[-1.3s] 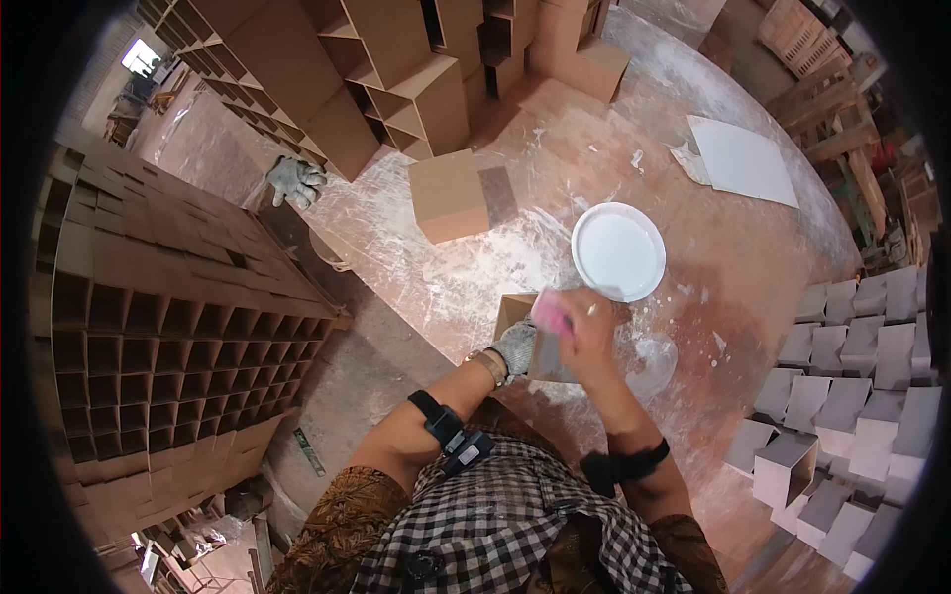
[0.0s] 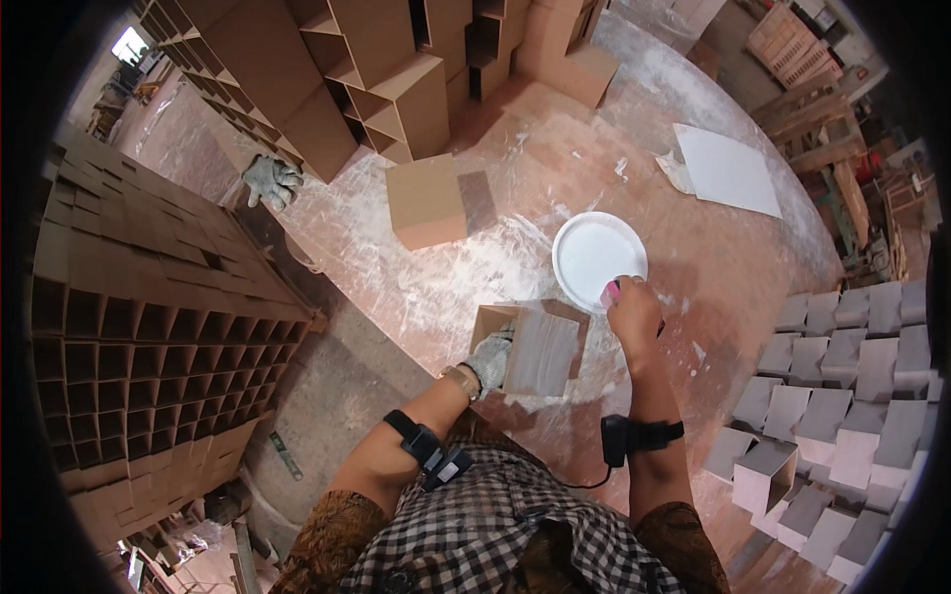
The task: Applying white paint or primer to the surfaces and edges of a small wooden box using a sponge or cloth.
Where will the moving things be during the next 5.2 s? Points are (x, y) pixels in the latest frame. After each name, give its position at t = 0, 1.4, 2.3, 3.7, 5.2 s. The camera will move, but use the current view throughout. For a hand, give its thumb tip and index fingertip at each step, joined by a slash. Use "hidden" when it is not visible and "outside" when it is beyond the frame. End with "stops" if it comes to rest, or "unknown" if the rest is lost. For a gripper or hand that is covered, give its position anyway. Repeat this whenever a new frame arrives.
pink sponge pad: (611, 294) (549, 325) (532, 332) (554, 379) (563, 292)
right hand: (615, 294)/(620, 290) (556, 329)/(550, 301) (537, 337)/(532, 312) (559, 381)/(554, 362) (562, 318)/(560, 289)

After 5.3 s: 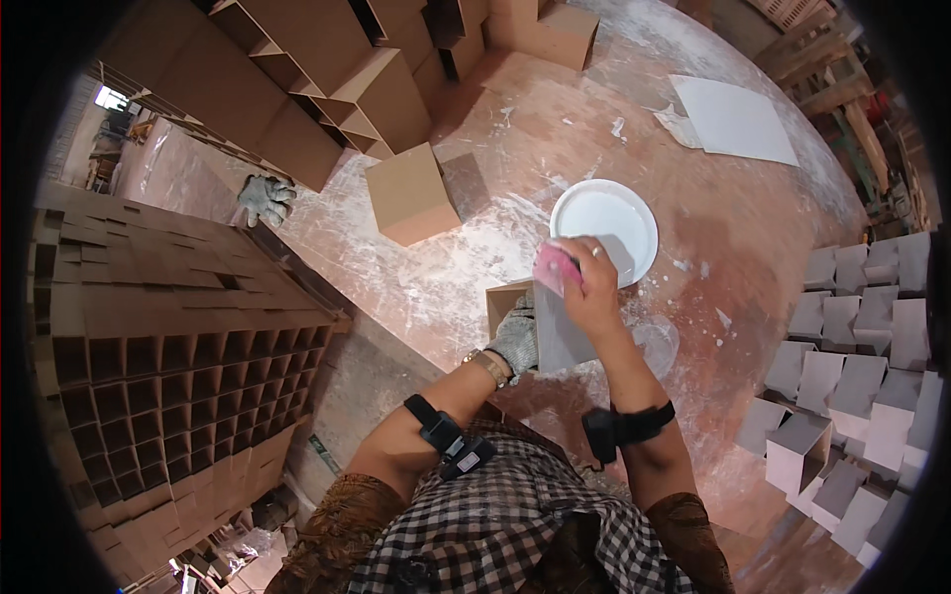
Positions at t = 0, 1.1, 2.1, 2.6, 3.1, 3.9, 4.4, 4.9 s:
small open wooden box: (544, 322) (537, 314) (540, 314) (541, 309) (517, 326) (528, 324) stops
pink sponge pad: (556, 267) (611, 325) (536, 268) (584, 401) (615, 376) (575, 350) (554, 385) (561, 359)
left hand: (554, 335)/(550, 309) (543, 337)/(544, 308) (550, 328)/(553, 303) (546, 330)/(546, 308) (514, 326)/(522, 313) (536, 322)/(536, 301) (539, 323)/(539, 304) (543, 324)/(546, 305)
right hand: (558, 284)/(552, 253) (610, 328)/(613, 304) (544, 275)/(536, 247) (585, 403)/(586, 387) (636, 359)/(624, 340) (575, 333)/(584, 327) (560, 360)/(568, 352) (564, 333)/(573, 327)

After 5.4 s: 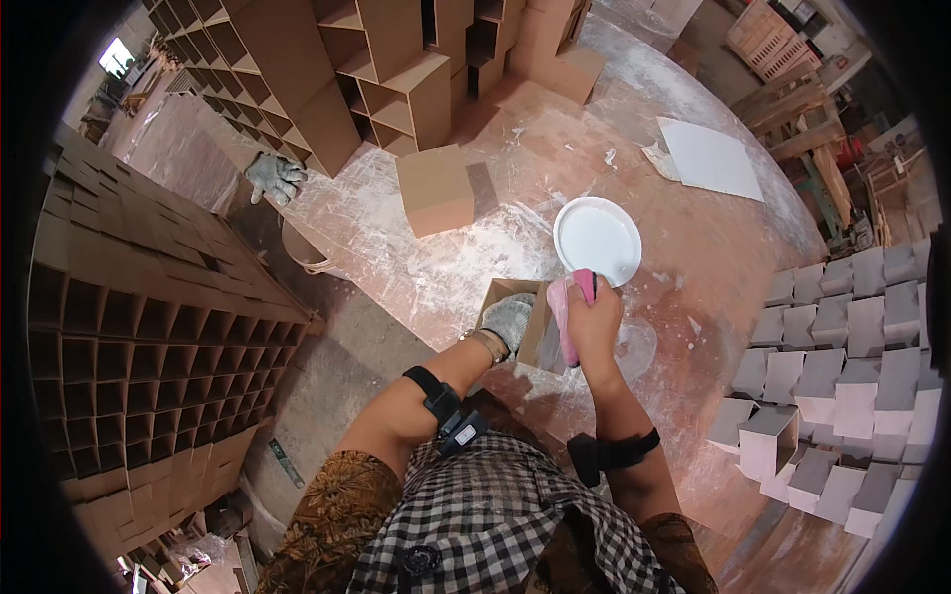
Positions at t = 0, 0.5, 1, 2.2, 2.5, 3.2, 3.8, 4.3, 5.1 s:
pink sponge pad: (569, 307) (555, 324) (551, 368) (608, 270) (609, 272) (564, 309) (529, 370) (542, 367) (527, 388)
left hand: (540, 325)/(539, 308) (541, 319)/(539, 310) (544, 324)/(541, 311) (531, 322)/(530, 314) (531, 322)/(531, 313) (535, 322)/(535, 311) (534, 325)/(535, 313) (529, 328)/(532, 314) (528, 345)/(535, 321)
right hand: (571, 292)/(577, 287) (561, 309)/(564, 307) (556, 342)/(562, 340) (608, 254)/(616, 255) (611, 259)/(618, 259) (569, 319)/(567, 304) (545, 356)/(539, 337) (551, 357)/(544, 337) (537, 387)/(526, 370)

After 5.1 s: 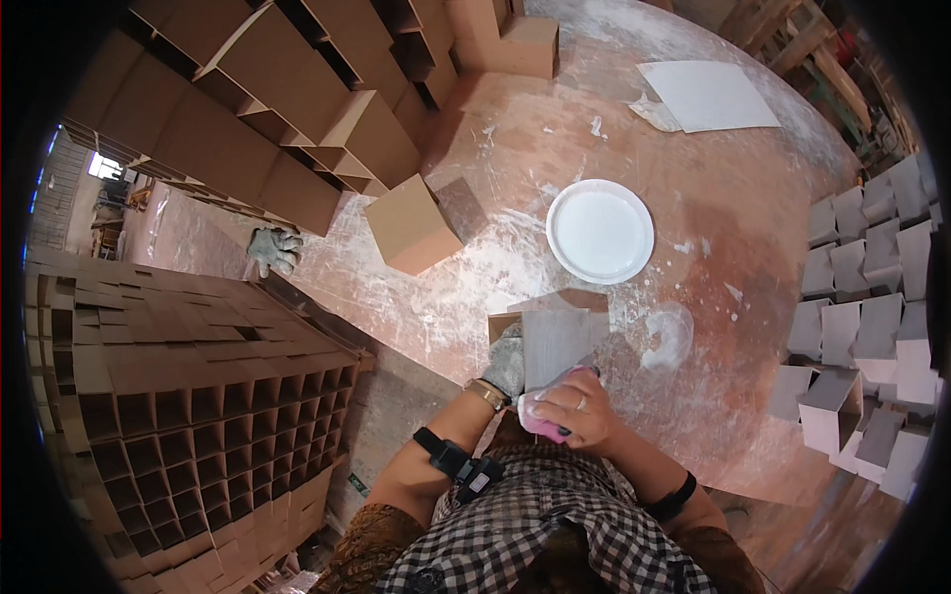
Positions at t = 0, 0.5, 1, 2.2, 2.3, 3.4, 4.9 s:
small open wooden box: (545, 347) (536, 350) (534, 354) (540, 344) (541, 343) (516, 334) (540, 334)
pink sponge pad: (542, 416) (554, 394) (574, 362) (524, 401) (529, 408) (638, 401) (572, 331)
left hand: (555, 355)/(559, 327) (537, 352)/(544, 338) (536, 355)/(543, 335) (555, 351)/(553, 328) (555, 353)/(553, 330) (513, 343)/(522, 331) (547, 337)/(547, 320)
right hand: (556, 410)/(536, 399) (562, 393)/(547, 381) (576, 363)/(569, 344) (537, 393)/(520, 373) (540, 401)/(523, 382) (656, 382)/(651, 361) (573, 332)/(570, 312)

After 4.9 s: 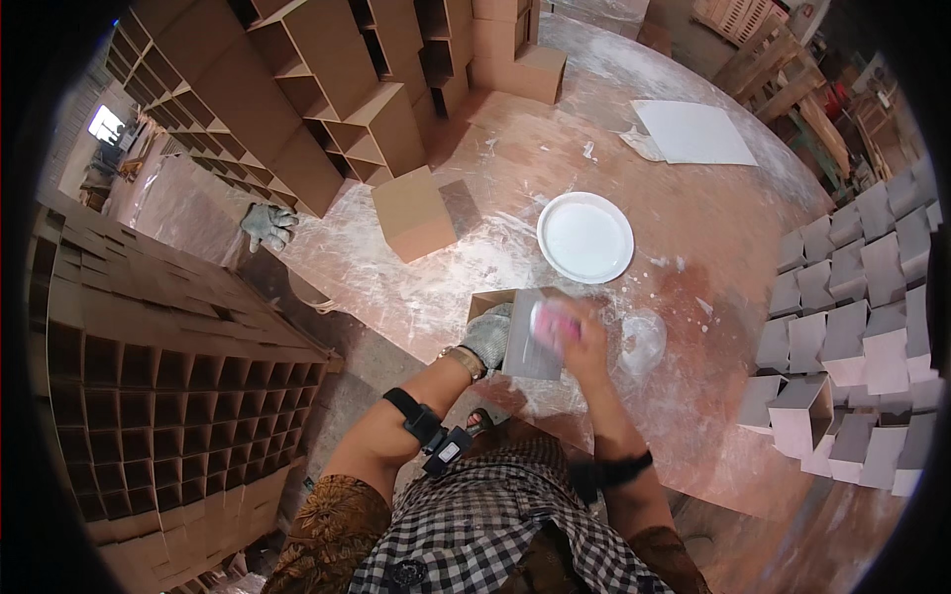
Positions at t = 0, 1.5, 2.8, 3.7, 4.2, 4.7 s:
small open wooden box: (520, 333) (529, 329) (481, 336) (511, 348) (509, 362) (502, 366)
pink sponge pad: (554, 324) (574, 400) (501, 365) (515, 332) (534, 404) (533, 353)
left hand: (527, 335)/(527, 321) (528, 327)/(529, 313) (500, 369)/(505, 322) (509, 368)/(512, 343) (517, 380)/(523, 359) (519, 382)/(530, 367)
right hand: (555, 325)/(554, 306) (576, 397)/(573, 384) (503, 370)/(491, 332) (518, 334)/(514, 305) (530, 405)/(533, 384) (528, 347)/(529, 330)

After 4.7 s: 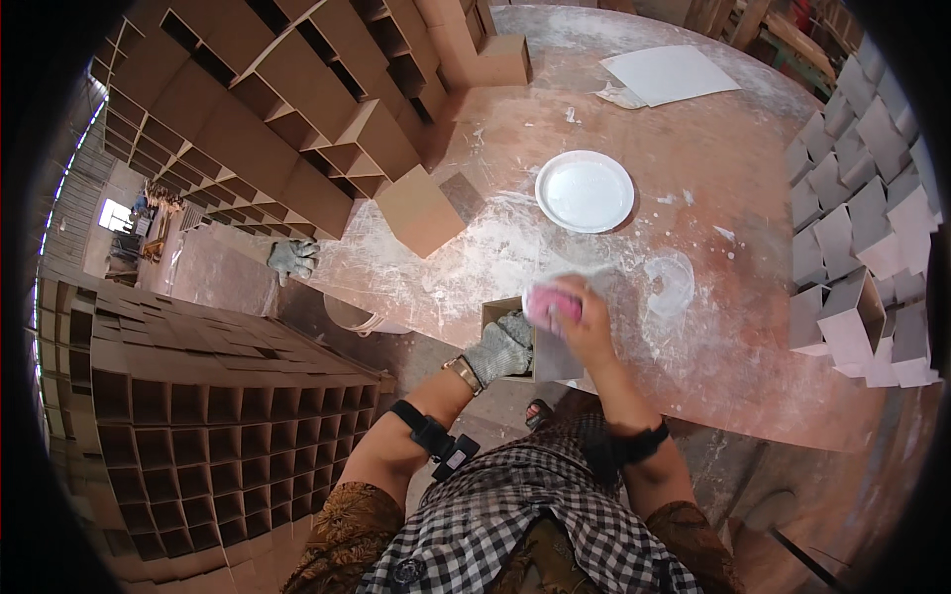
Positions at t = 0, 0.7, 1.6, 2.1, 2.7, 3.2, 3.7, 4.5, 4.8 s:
small open wooden box: (535, 336) (534, 339) (558, 289) (582, 290) (584, 288) (586, 289) (571, 289) (572, 306) (574, 305)
pink sponge pad: (553, 306) (563, 312) (635, 380) (653, 359) (592, 335) (618, 312) (604, 364) (643, 289) (604, 330)
left hand: (554, 347)/(564, 331) (539, 362)/(543, 330) (564, 293)/(557, 274) (552, 326)/(571, 311) (555, 332)/(559, 325) (561, 332)/(563, 323) (569, 340)/(565, 323) (572, 357)/(575, 345) (577, 360)/(574, 348)
right hand: (546, 301)/(544, 284) (565, 315)/(564, 294) (648, 361)/(642, 351) (657, 344)/(659, 328) (611, 338)/(599, 316) (627, 314)/(623, 298) (617, 369)/(609, 345) (651, 297)/(651, 276) (621, 332)/(612, 313)

